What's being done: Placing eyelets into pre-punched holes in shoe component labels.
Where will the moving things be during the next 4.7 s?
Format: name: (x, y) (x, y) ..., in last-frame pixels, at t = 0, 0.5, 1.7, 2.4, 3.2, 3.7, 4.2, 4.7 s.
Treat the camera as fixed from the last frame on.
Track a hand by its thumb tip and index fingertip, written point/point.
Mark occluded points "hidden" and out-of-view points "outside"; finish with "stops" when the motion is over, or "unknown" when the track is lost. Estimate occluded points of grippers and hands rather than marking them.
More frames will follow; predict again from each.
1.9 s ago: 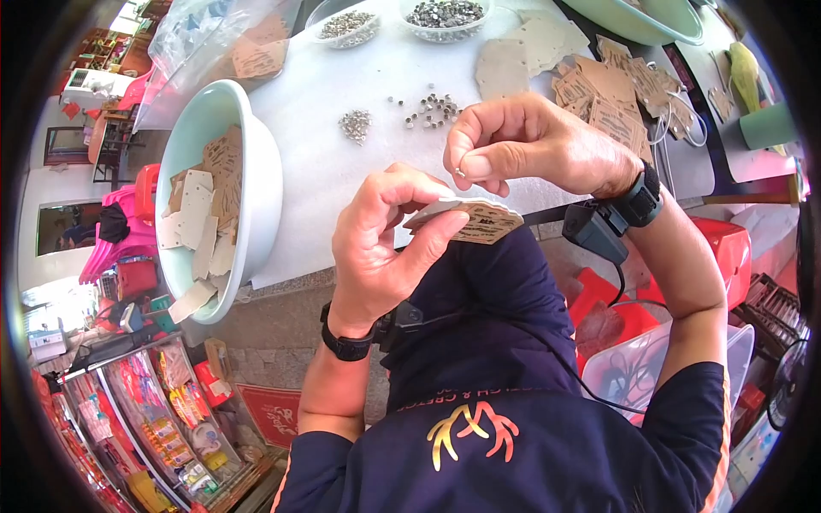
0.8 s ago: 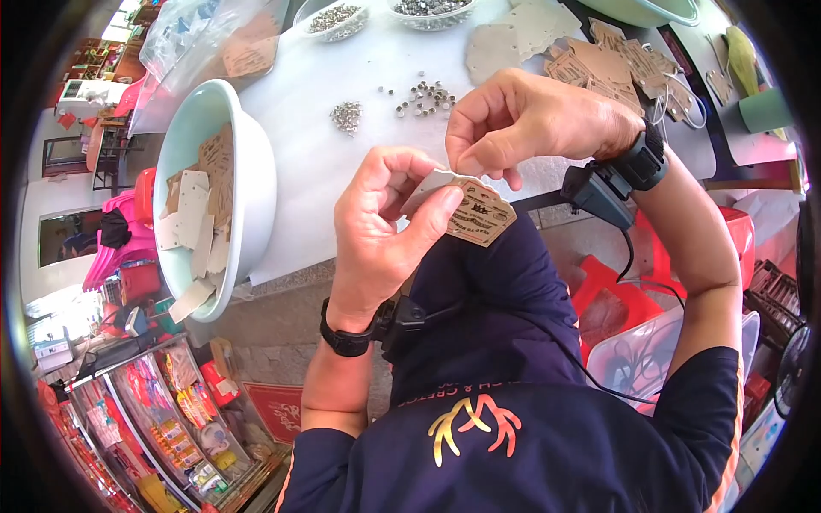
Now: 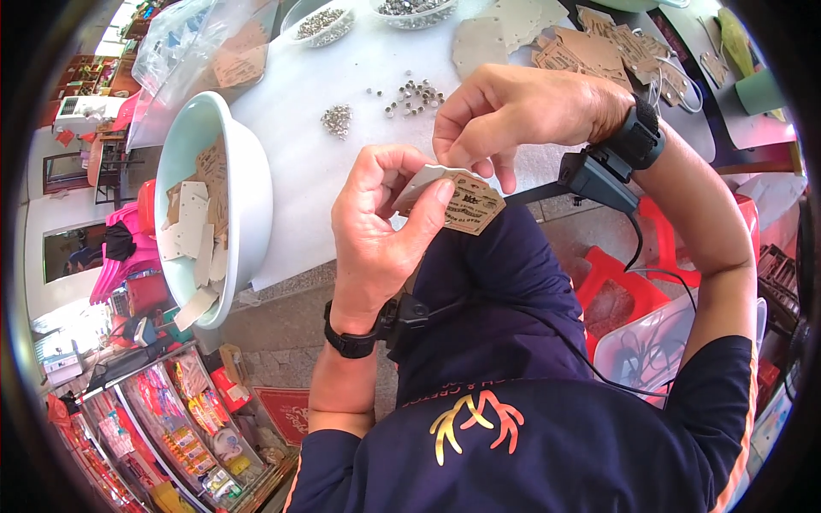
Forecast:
stack of brown printed and grey labels: (454, 200) (444, 184) (447, 202) (423, 195) (383, 198) stops
left hand: (446, 190)/(425, 165) (432, 169)/(414, 149) (414, 188)/(421, 174) (396, 183)/(405, 166) (356, 191)/(360, 181) (353, 194)/(354, 180) (352, 186)/(353, 175) (347, 189)/(347, 179)
right hand: (458, 163)/(455, 177) (454, 161)/(444, 160) (468, 181)/(483, 173) (440, 157)/(428, 132) (381, 83)/(392, 74) (365, 89)/(382, 91) (460, 124)/(473, 125) (499, 118)/(499, 109)

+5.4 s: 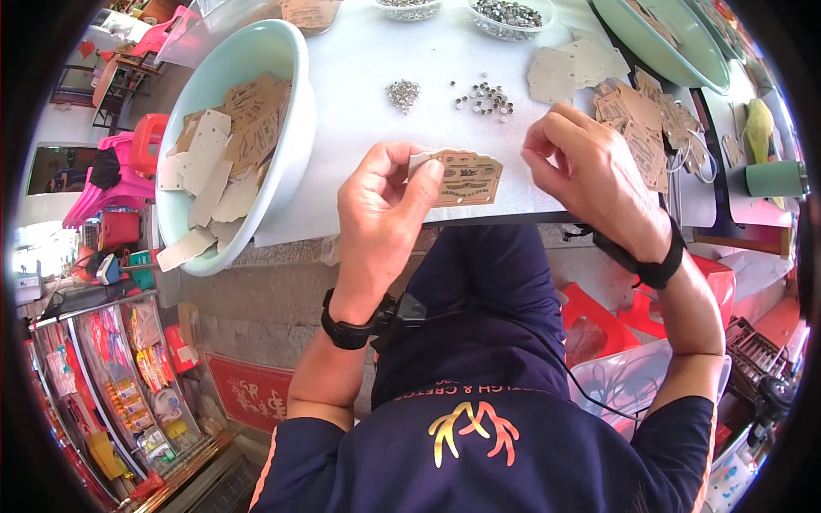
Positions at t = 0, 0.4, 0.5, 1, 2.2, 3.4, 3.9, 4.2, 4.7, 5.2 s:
stack of brown printed and grey labels: (457, 178) (476, 182) (479, 183) (487, 183) (487, 183) (478, 175) (466, 174) (430, 190) (403, 191) (407, 202)
round silver eyelet cap: hidden (480, 164) (483, 165) (489, 167) hidden (450, 148) (436, 143) (398, 162) (374, 165) (385, 174)
left hand: (438, 167)/(432, 157) (470, 173)/(466, 166) (474, 175)/(469, 164) (481, 178)/(479, 168) (477, 178)/(474, 167) (435, 161)/(432, 145) (430, 165)/(441, 133) (427, 184)/(436, 157) (400, 187)/(405, 163) (410, 194)/(412, 171)
right hand: (537, 158)/(544, 150) (497, 179)/(502, 163) (500, 178)/(504, 164) (502, 178)/(508, 166) (502, 182)/(506, 159) (543, 139)/(513, 144) (516, 169)/(508, 195) (478, 183)/(476, 208) (512, 85)/(512, 82) (431, 98)/(433, 94)

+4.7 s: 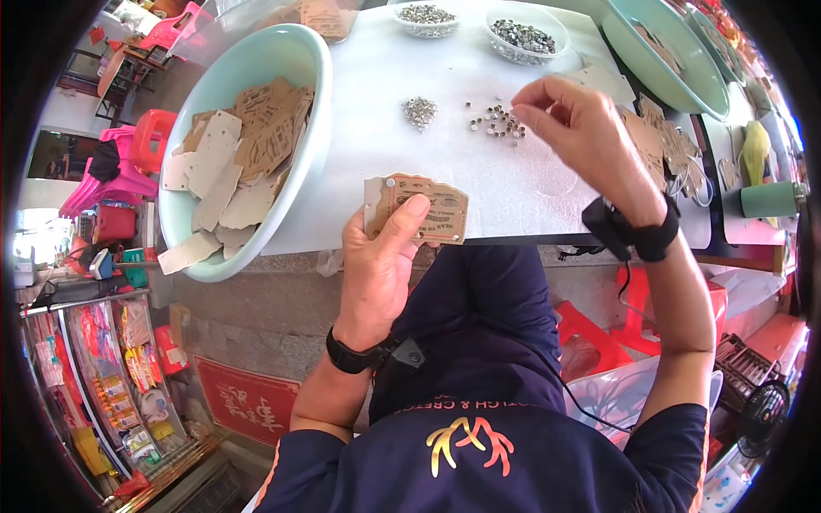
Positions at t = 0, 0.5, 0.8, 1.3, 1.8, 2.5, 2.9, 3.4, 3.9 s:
stack of brown printed and grey labels: (417, 209) (420, 220) (419, 220) (420, 221) (420, 232) (416, 232) (429, 224) (454, 233) (452, 233)
round silver eyelet cap: (390, 182) (400, 191) (401, 190) (401, 190) (401, 203) (399, 202) (413, 192) (443, 200) (446, 202)
left hand: (414, 206)/(419, 182) (424, 213)/(426, 190) (423, 214)/(425, 188) (423, 212)/(427, 188) (425, 225)/(427, 202) (425, 225)/(423, 200) (443, 219)/(440, 192) (469, 230)/(462, 202) (468, 235)/(461, 204)
right hand: (526, 111)/(526, 107) (446, 118)/(447, 115) (440, 122)/(444, 114) (473, 145)/(475, 139) (477, 136)/(476, 132) (466, 140)/(469, 135) (466, 186)/(461, 189) (489, 209)/(485, 217) (490, 207)/(480, 214)

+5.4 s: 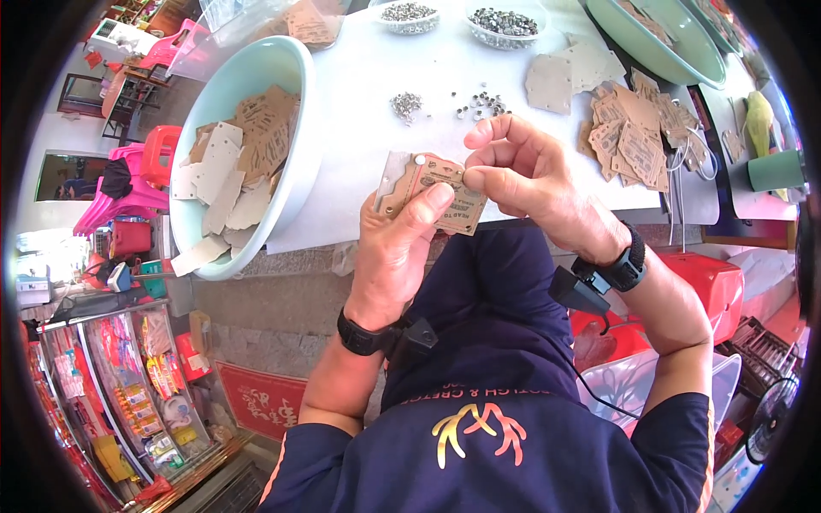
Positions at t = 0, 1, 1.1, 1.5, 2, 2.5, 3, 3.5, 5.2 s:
stack of brown printed and grey labels: (431, 192) (409, 210) (410, 211) (407, 210) (403, 206) (399, 204) (402, 203) (417, 193) (442, 197)
round silver eyelet cap: (419, 159) (406, 186) (407, 186) (403, 183) (395, 177) (388, 172) (393, 171) (412, 163) hidden
round silver eyelet cap: hidden hidden hidden hidden hidden (465, 136) (463, 153) (461, 176) (480, 181)
left hand: (438, 179)/(444, 160) (422, 205)/(425, 186) (424, 205)/(427, 187) (420, 203)/(423, 185) (415, 199)/(417, 180) (410, 194)/(414, 177) (415, 194)/(417, 176) (436, 186)/(434, 167) (466, 191)/(462, 179)
right hand: (475, 180)/(467, 156) (482, 149)/(484, 147) (489, 131)/(491, 128) (471, 113)/(480, 110) (476, 126)/(481, 122) (483, 115)/(487, 113) (479, 123)/(486, 121) (477, 181)/(482, 178) (486, 190)/(496, 185)

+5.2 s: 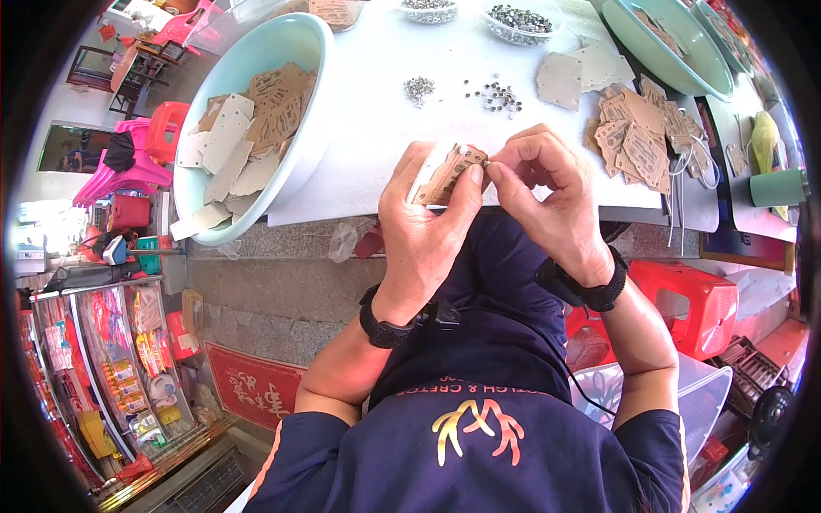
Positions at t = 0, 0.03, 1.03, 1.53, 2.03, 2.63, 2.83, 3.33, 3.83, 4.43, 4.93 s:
stack of brown printed and grey labels: (449, 176) (449, 176) (445, 174) (451, 174) (455, 179) (428, 168) (428, 166) (428, 162) (407, 173) (405, 172) (403, 163)
round silver eyelet cap: hidden hidden hidden hidden (462, 155) (414, 133) (412, 129) (417, 125) (401, 144) (399, 144) (392, 132)
round silver eyelet cap: (488, 163) (487, 163) hidden hidden hidden (453, 149) (450, 145) (456, 142) (434, 162) (432, 162) (427, 146)
left hand: (473, 171)/(470, 160) (472, 171)/(470, 159) (471, 171)/(470, 156) (480, 172)/(471, 159) (482, 181)/(475, 157) (438, 158)/(442, 140) (436, 152)/(446, 138) (446, 166)/(452, 149) (432, 193)/(435, 174) (430, 195)/(437, 181) (432, 182)/(436, 171)
right hand: (493, 172)/(503, 168) (492, 172)/(502, 169) (489, 167)/(496, 161) (502, 173)/(499, 158) (497, 175)/(498, 167) (490, 177)/(480, 176) (485, 181)/(474, 185) (491, 163)/(479, 176) (478, 101)/(480, 98) (453, 94)/(463, 93) (467, 92)/(470, 87)

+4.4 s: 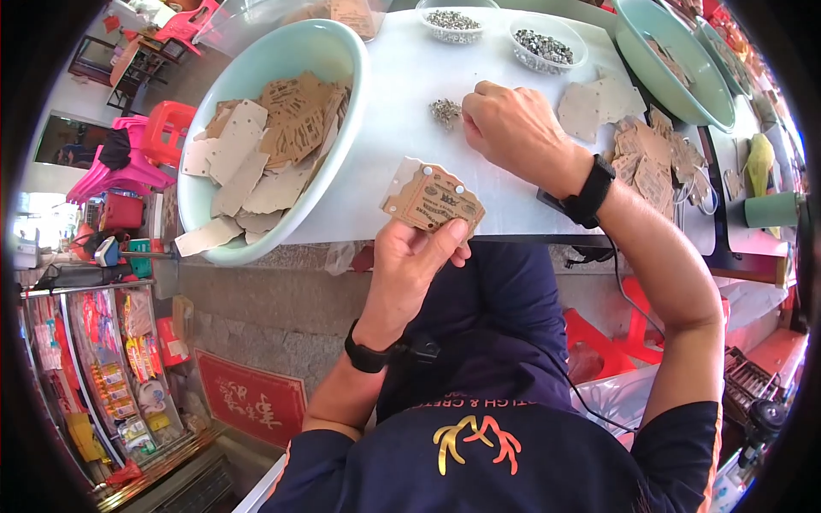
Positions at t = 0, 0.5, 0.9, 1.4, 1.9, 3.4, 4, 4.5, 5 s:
stack of brown printed and grey labels: (432, 199) (432, 190) (431, 191) (429, 191) (424, 193) (420, 186) (432, 175) (451, 168) (454, 174)
round silver eyelet cap: (427, 171) (422, 158) (422, 159) (418, 159) (413, 162) (409, 154) (420, 140) (434, 131) (441, 136)
round silver eyelet cap: (459, 190) (456, 174) (455, 177) (451, 176) (447, 178) (444, 170) (459, 158) (473, 149) (479, 157)
left hand: (457, 224)/(463, 209) (461, 211)/(462, 199) (460, 213)/(461, 202) (456, 212)/(460, 200) (451, 213)/(455, 201) (448, 208)/(449, 193) (462, 200)/(466, 185) (476, 192)/(483, 176) (481, 199)/(483, 184)
right hand: (475, 119)/(484, 118) (491, 119)/(493, 113) (475, 126)/(480, 121) (473, 126)/(477, 121) (469, 126)/(474, 122) (516, 172)/(523, 168) (511, 172)/(513, 171) (507, 182)/(496, 201) (513, 195)/(508, 211)

